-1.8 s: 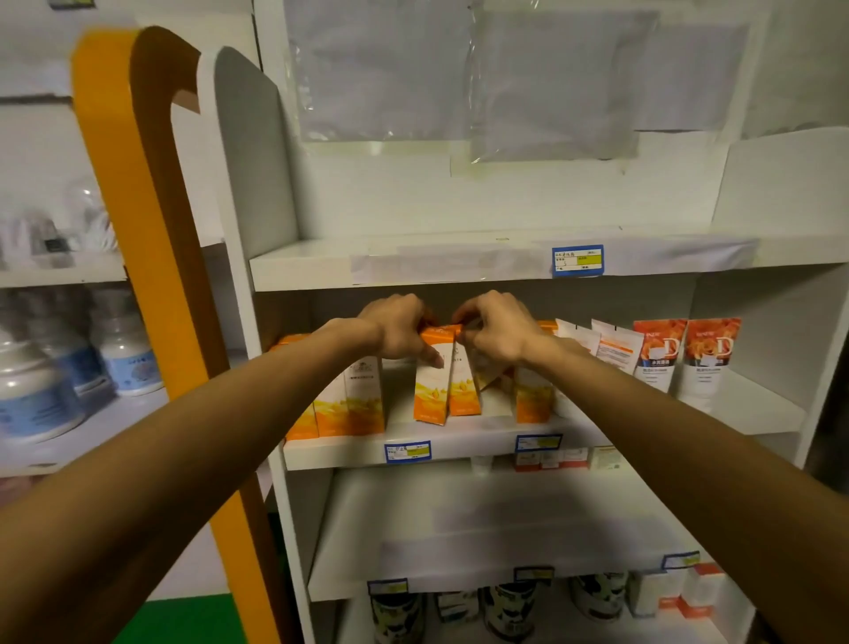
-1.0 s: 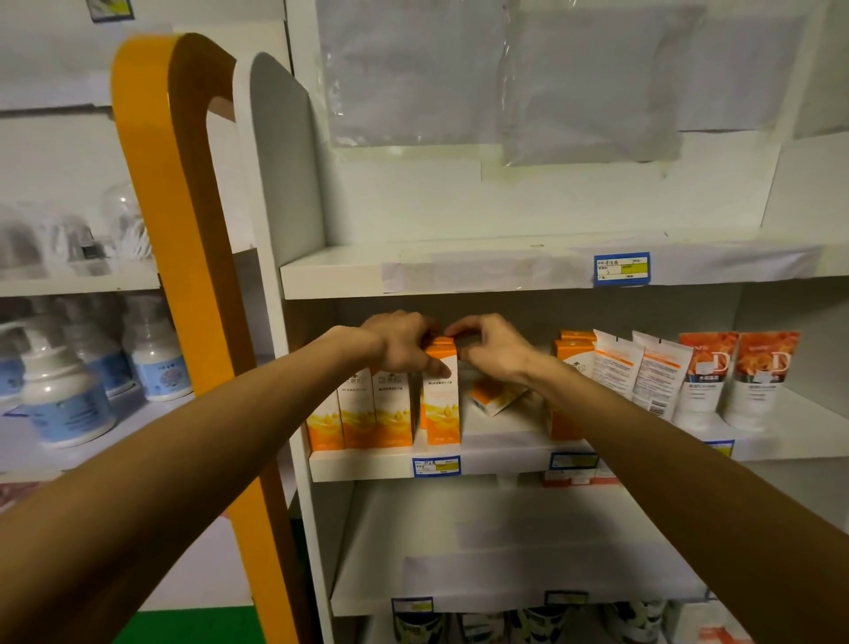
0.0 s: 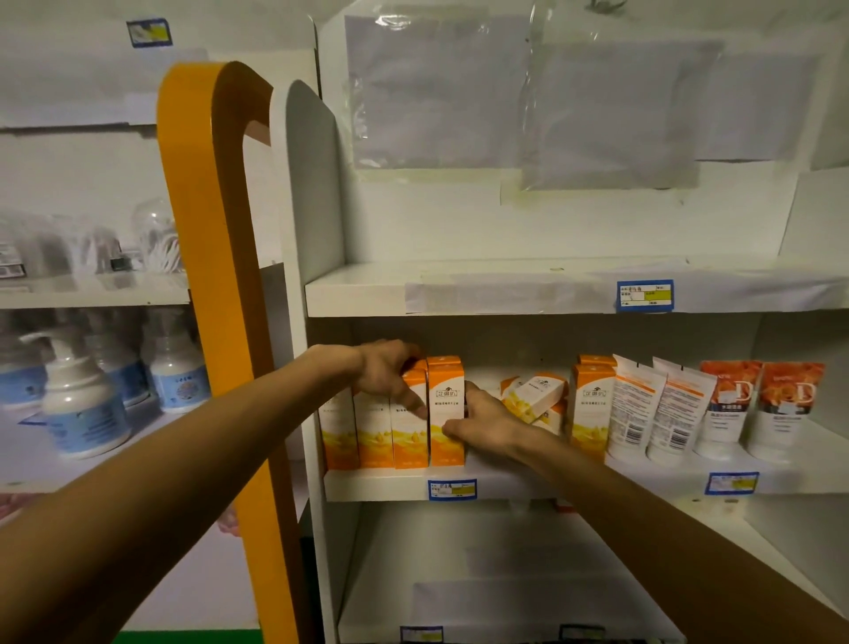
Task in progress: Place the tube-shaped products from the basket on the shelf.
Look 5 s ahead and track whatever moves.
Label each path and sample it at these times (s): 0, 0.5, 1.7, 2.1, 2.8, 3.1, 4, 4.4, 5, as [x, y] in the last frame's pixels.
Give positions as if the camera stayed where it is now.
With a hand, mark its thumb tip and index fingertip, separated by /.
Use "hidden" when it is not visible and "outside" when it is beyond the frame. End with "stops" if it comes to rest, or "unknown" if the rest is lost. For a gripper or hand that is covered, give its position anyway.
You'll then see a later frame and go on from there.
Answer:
orange and white carton: [533, 396] [533, 396] [533, 396] [533, 396] [582, 399] [574, 392] [576, 409] [569, 409] [556, 400]
orange and white carton: [593, 409] [593, 409] [593, 409] [593, 409] [612, 420] [617, 415] [611, 421] [586, 420] [568, 419]
left hand: [422, 415]/[427, 375] [415, 416]/[427, 368] [433, 407]/[429, 368] [495, 389]/[476, 345] [543, 416]/[527, 392] [530, 415]/[522, 394] [535, 417]/[515, 390] [526, 414]/[519, 403] [527, 415]/[523, 398]
right hand: [442, 426]/[441, 392] [436, 429]/[439, 402] [438, 442]/[448, 402] [517, 388]/[510, 339] [586, 393]/[578, 353] [589, 391]/[579, 351] [581, 396]/[571, 357] [566, 390]/[558, 360] [542, 391]/[537, 352]

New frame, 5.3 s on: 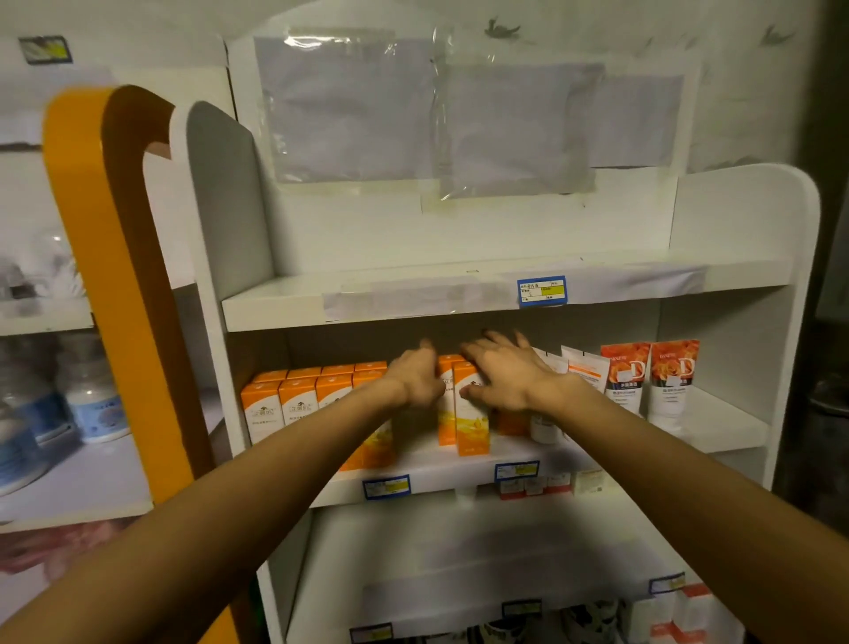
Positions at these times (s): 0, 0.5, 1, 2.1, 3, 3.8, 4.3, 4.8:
orange and white carton: [446, 402] [442, 401] [437, 403] [400, 362] stops
orange and white carton: [471, 410] [466, 414] [458, 413] [404, 413] stops
orange and white carton: [407, 402] [407, 402] [407, 402] [407, 402] [407, 402] [407, 402] [407, 402] [515, 385]
orange and white carton: [512, 421] [512, 421] [512, 421] [512, 421] [512, 421] [512, 421] [508, 399] [527, 385]
left hand: [438, 379]/[428, 342] [404, 397]/[380, 349] [389, 418]/[380, 354] [381, 413]/[380, 352] [381, 415]/[379, 353] [406, 397]/[384, 334] [468, 385]/[448, 354] [489, 397]/[477, 386]
right hand: [459, 389]/[457, 342] [455, 399]/[443, 336] [445, 399]/[444, 356] [398, 397]/[415, 359] [412, 427]/[408, 408] [435, 396]/[440, 347] [511, 386]/[507, 345] [521, 385]/[512, 340]

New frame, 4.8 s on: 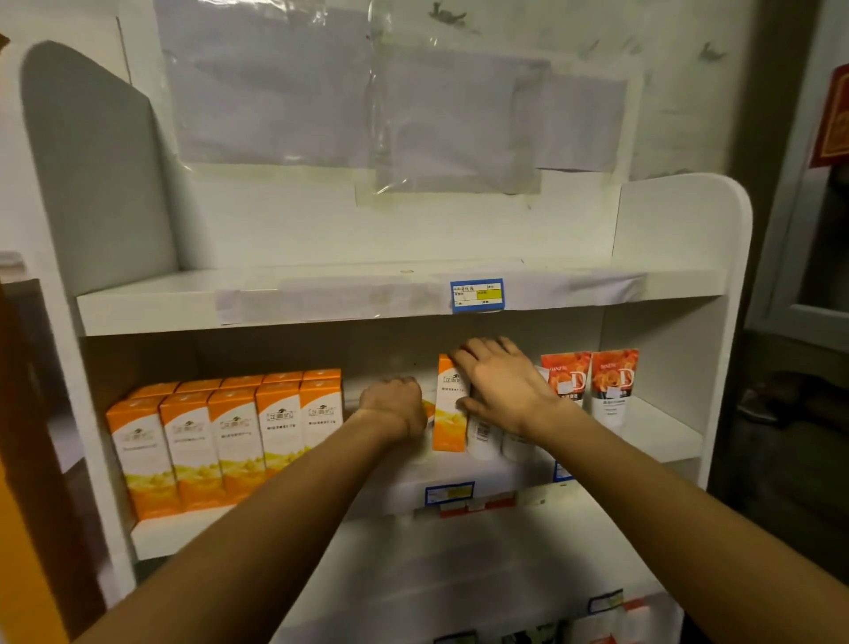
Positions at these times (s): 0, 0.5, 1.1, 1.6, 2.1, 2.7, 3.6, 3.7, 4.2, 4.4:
orange and white carton: [426, 409] [419, 397] [421, 400] [418, 399] [417, 400] [422, 388] [393, 404] [394, 404] [388, 412] [385, 412]
orange and white carton: [450, 404] [460, 388] [463, 391] [455, 395] [453, 397] [452, 399] [427, 386] [425, 386] [404, 369] [402, 369]
left hand: [423, 411]/[411, 398] [425, 402]/[406, 401] [436, 400]/[411, 401] [427, 413]/[411, 396] [437, 404]/[408, 394] [437, 413]/[410, 382] [413, 441]/[386, 410] [412, 443]/[385, 412] [411, 439]/[383, 410] [415, 431]/[382, 382]
right hand: [456, 398]/[449, 349] [464, 383]/[451, 345] [469, 382]/[456, 347] [462, 386]/[448, 349] [462, 391]/[449, 349] [459, 383]/[449, 350] [431, 361]/[428, 339] [427, 361]/[423, 338] [407, 386]/[410, 353] [392, 396]/[404, 354]

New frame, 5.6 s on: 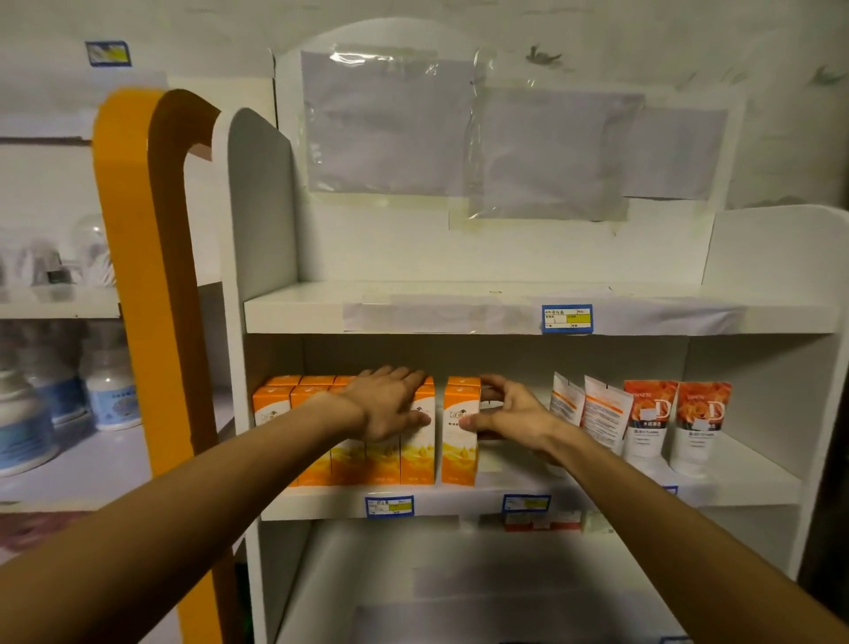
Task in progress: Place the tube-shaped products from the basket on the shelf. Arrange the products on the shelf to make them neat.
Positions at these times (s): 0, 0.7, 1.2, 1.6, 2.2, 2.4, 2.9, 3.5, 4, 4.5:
white tube with orange rose print: [565, 409] [565, 409] [565, 409] [565, 409] [581, 434] [570, 426] [539, 433] [527, 431] [516, 432] [513, 432]
white tube with orange rose print: [605, 418] [605, 418] [605, 418] [600, 430] [599, 431] [607, 436] [584, 434] [562, 434] stops
left hand: [432, 412]/[428, 368] [449, 406]/[445, 364] [463, 402]/[455, 354] [553, 399]/[522, 375] [577, 393]/[555, 391] [556, 394]/[548, 392] [522, 393]/[516, 393] [511, 397]/[507, 394] [499, 393]/[499, 393] [499, 398]/[498, 394]
right hand: [466, 426]/[475, 381] [448, 430]/[451, 384] [499, 397]/[495, 350] [602, 391]/[593, 362] [623, 426]/[603, 399] [624, 417]/[602, 391] [590, 398]/[584, 386] [567, 391]/[558, 381] stops

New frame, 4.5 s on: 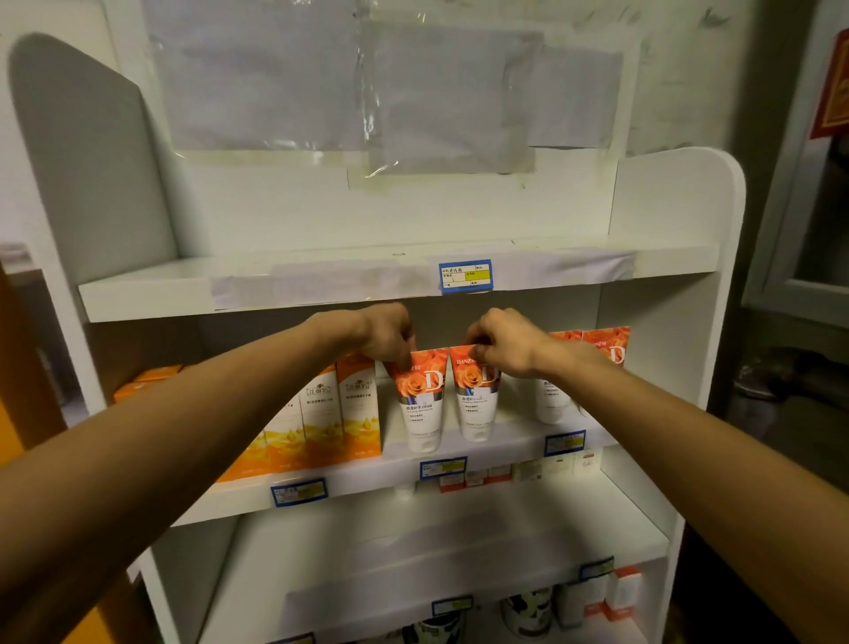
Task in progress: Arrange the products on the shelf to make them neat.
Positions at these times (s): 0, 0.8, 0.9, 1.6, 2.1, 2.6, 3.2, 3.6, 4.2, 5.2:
white tube with orange rose print: [553, 389] [560, 378] [559, 378] [540, 388] [536, 383] [535, 384] [539, 383] [540, 381] [543, 381] [554, 376]
left hand: [407, 366]/[407, 362] [498, 368]/[484, 337] [498, 370]/[484, 344] [491, 371]/[481, 356] [490, 372]/[480, 357] [492, 371]/[482, 355] [505, 361]/[495, 353] [508, 361]/[500, 353] [514, 350]/[504, 355] [537, 364]/[519, 358]
right hand: [473, 349]/[464, 344] [566, 347]/[558, 332] [563, 337]/[552, 320] [531, 343]/[524, 341] [531, 339]/[523, 337] [528, 340]/[518, 338] [532, 340]/[521, 337] [531, 340]/[520, 337] [529, 341]/[519, 329] [571, 380]/[603, 355]

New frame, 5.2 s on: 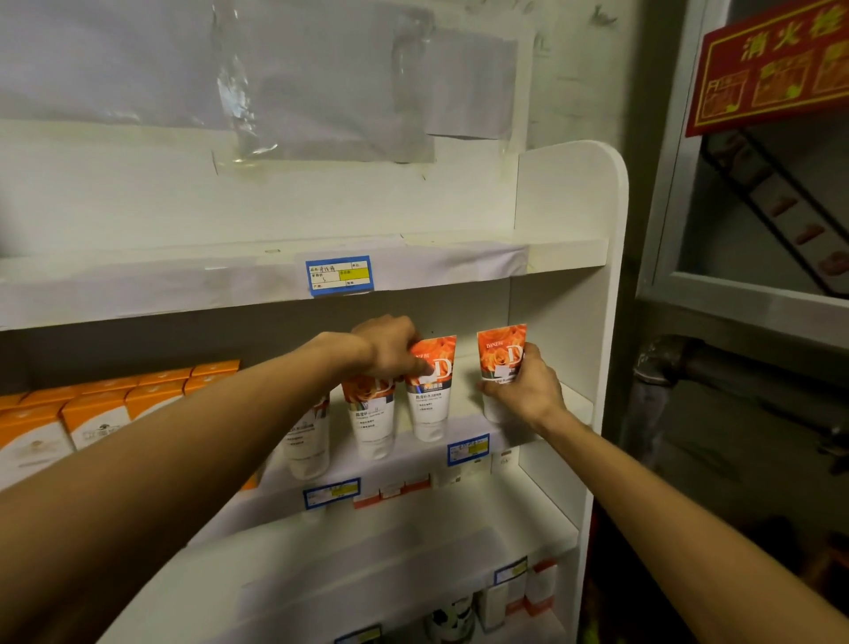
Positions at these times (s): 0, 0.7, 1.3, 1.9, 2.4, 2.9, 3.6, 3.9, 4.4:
white tube with orange rose print: [306, 436] [306, 436] [306, 436] [306, 436] [306, 436] [294, 421] [300, 419] [303, 419] [295, 422]
white tube with orange rose print: [430, 388] [435, 389] [432, 388] [426, 391] [401, 384] stops
white tube with orange rose print: [500, 372] [484, 376] [482, 377] [482, 375] [482, 376] stops
left hand: [433, 369]/[417, 363] [436, 370]/[423, 360] [435, 370]/[422, 361] [429, 374]/[415, 359] [409, 358]/[389, 337] [341, 396]/[336, 345] [312, 418]/[316, 382] [313, 422]/[321, 382] [305, 425]/[315, 386]
right hand: [474, 382]/[506, 353] [457, 386]/[494, 347] [456, 389]/[491, 349] [465, 403]/[488, 372] [461, 378]/[506, 332] [405, 369]/[426, 290] [358, 429]/[343, 337] [357, 428]/[342, 336] [359, 430]/[334, 335]

